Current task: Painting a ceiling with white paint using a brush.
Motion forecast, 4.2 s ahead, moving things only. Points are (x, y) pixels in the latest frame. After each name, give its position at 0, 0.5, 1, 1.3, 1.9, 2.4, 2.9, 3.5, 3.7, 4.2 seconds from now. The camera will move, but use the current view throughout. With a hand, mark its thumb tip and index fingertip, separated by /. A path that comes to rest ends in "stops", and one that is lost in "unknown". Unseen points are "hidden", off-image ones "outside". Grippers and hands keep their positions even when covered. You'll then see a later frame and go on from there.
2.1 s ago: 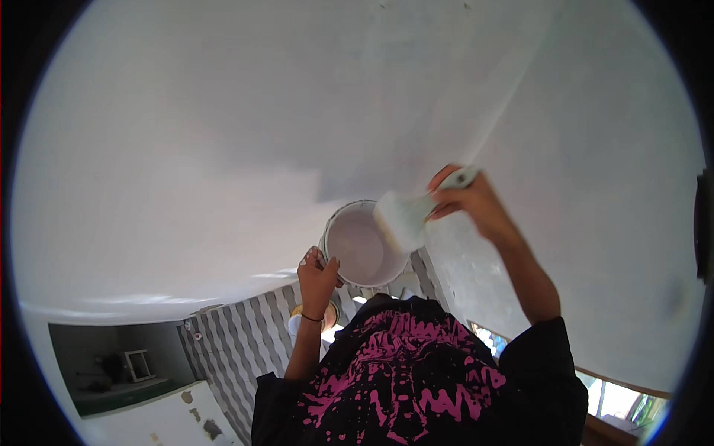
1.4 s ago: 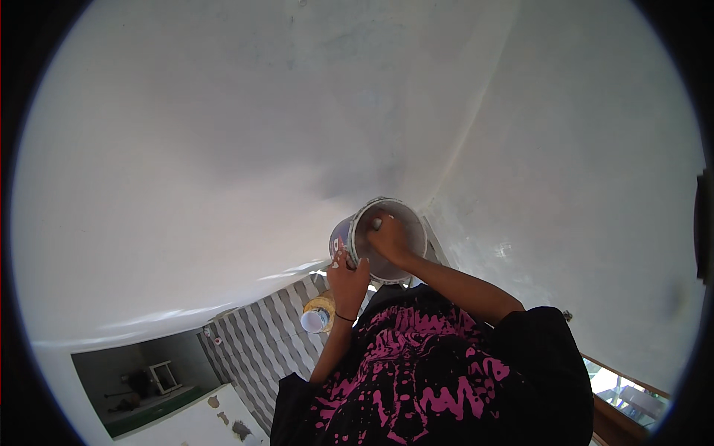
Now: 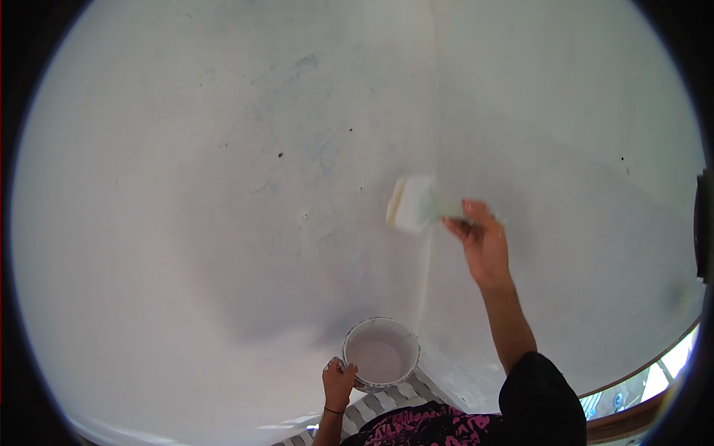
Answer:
paint bucket: (380, 352) (372, 351) (363, 352) (360, 352) (362, 356) (355, 363) (351, 365) (346, 367) (342, 367) (335, 368)
wide paintbrush: (431, 206) outside outside (347, 16) outside (332, 141) (310, 123) (285, 102) (277, 137) outside
left hand: (354, 366)/(345, 373) (347, 365)/(340, 372) (341, 359)/(340, 368) (336, 362)/(335, 369) (343, 371)/(336, 372) (335, 376)/(332, 382) (330, 379)/(328, 385) (330, 385)/(324, 390) (324, 383)/(321, 390) (317, 386)/(316, 393)
right hand: (471, 208)/(465, 207) outside outside (376, 29)/(352, 21) (339, 2)/outside (351, 138)/(338, 132) unknown

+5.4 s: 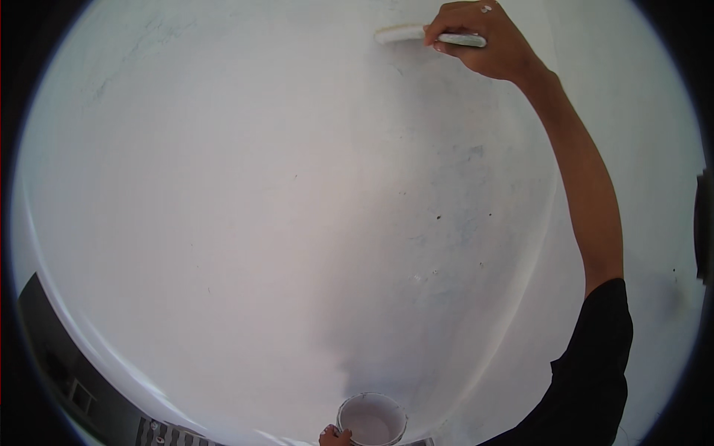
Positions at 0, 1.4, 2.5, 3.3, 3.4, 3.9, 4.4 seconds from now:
wide paintbrush: (426, 35) (399, 413) (408, 409) (441, 18) (441, 32) (440, 103) (434, 167)
right hand: (438, 35)/(433, 31) (405, 402)/(403, 401) (435, 395)/(428, 396) (494, 9)/(480, 6) outside outside (448, 196)/(435, 188)

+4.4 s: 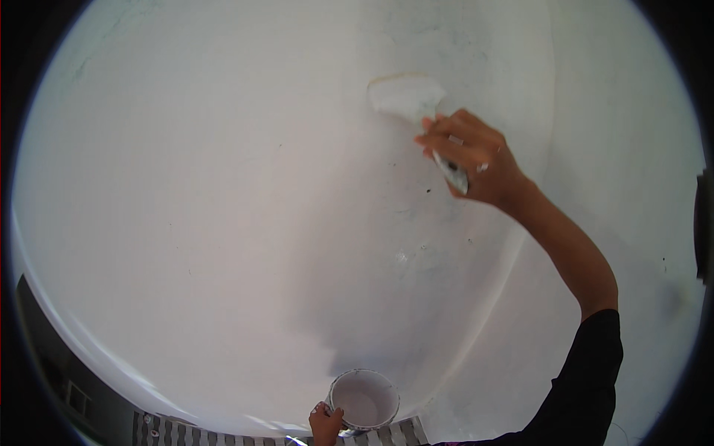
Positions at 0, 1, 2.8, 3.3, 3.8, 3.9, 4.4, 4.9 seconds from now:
paint bucket: (364, 400) (360, 395) (350, 398) (349, 399) (350, 399) (353, 399) stops
wide paintbrush: (423, 118) hidden (452, 163) (433, 308) (439, 239) (463, 180) (475, 230) (481, 267)
left hand: (339, 410)/(331, 416) (337, 406)/(328, 414) (326, 408)/(318, 413) stops
right hand: (436, 151)/(424, 141) outside (445, 152)/(443, 142) (438, 330)/(432, 326) (455, 243)/(449, 238) (473, 178)/(469, 170) (514, 59)/(513, 45) (489, 292)/(484, 283)

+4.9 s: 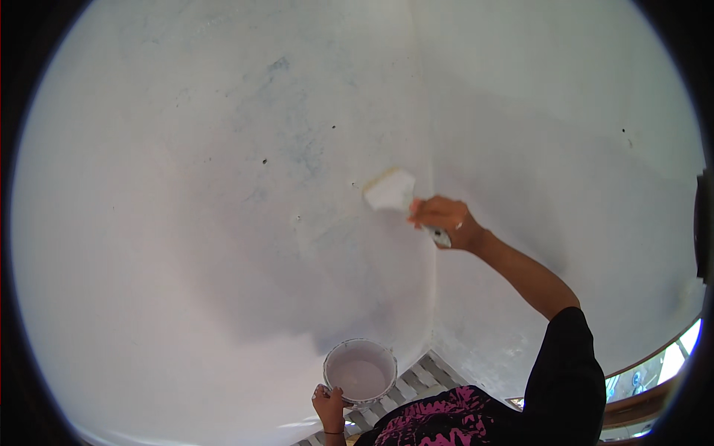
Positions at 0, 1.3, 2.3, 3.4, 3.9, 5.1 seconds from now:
paint bucket: (359, 372) (352, 379) (376, 366) (379, 364) (379, 361) (382, 356)
wide paintbrush: (407, 204) outside (385, 361) (389, 355) (404, 329) outside
left hand: (337, 389)/(331, 394) (331, 396)/(331, 402) (357, 381)/(350, 382) (360, 379)/(353, 380) (356, 378)/(350, 383) (363, 372)/(360, 378)
right hand: (427, 225)/(415, 219) outside (385, 357)/(385, 355) (394, 358)/(392, 353) (426, 311)/(419, 309) outside

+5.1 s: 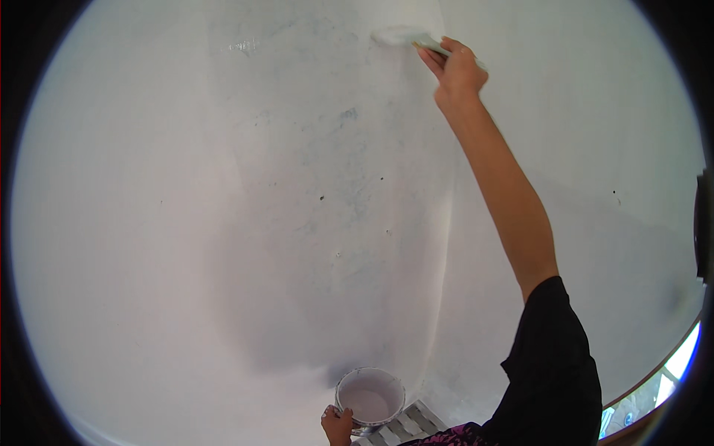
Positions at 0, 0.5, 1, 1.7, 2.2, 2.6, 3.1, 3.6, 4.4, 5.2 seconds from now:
paint bucket: (369, 398) (368, 399) (363, 401) (360, 404) (362, 405) (363, 404) (377, 407) (378, 410) (401, 402) (447, 404)
wide paintbrush: (422, 40) (427, 95) (429, 154) (442, 50) (443, 54) (443, 223) (457, 111) (435, 289) (450, 315) (465, 410)
left hand: (348, 409)/(344, 415) (346, 409)/(343, 417) (340, 413)/(335, 419) (341, 415)/(336, 422) (341, 418)/(338, 426) (342, 414)/(338, 421) (356, 420)/(351, 425) (354, 420)/(346, 425) (381, 408)/(368, 399) (427, 403)/(422, 393)
right hand: (448, 36)/(445, 37) outside (448, 181)/(438, 179) (456, 45)/(449, 41) (451, 68)/(447, 63) (460, 236)/(454, 234) (470, 140)/(461, 131) (443, 300)/(440, 298) (466, 312)/(466, 310) (470, 410)/(472, 409)

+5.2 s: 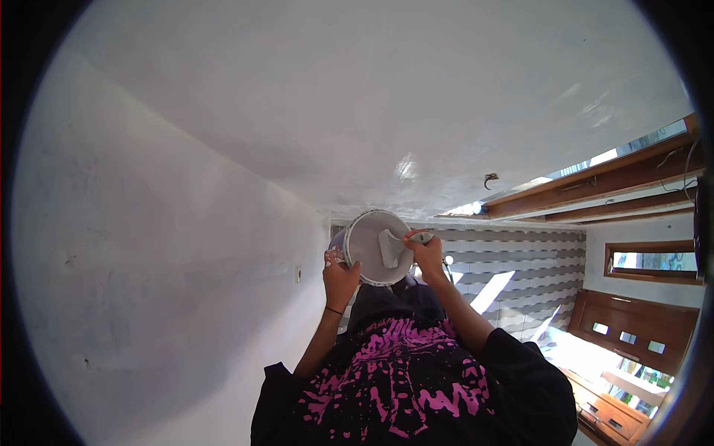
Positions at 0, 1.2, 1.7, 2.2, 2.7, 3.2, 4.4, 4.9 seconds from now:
paint bucket: (375, 248) (360, 249) (366, 246) (367, 245) (371, 244) (364, 244) (380, 234) (382, 229)
wide paintbrush: (399, 244) (396, 245) (391, 249) (378, 237) (356, 232) (366, 234) (425, 227) (445, 217)
left hand: (353, 263)/(339, 255) (330, 256)/(319, 244) (338, 253)/(325, 245) (339, 256)/(327, 242) (336, 254)/(330, 251) (329, 253)/(320, 254) (338, 248)/(325, 252) (339, 241)/(322, 245)
right hand: (406, 241)/(406, 238) (393, 251)/(398, 246) (390, 243)/(390, 242) (372, 230)/(368, 230) (348, 232)/(345, 227) (368, 244)/(364, 235) (455, 225)/(442, 218) (479, 210)/(463, 205)

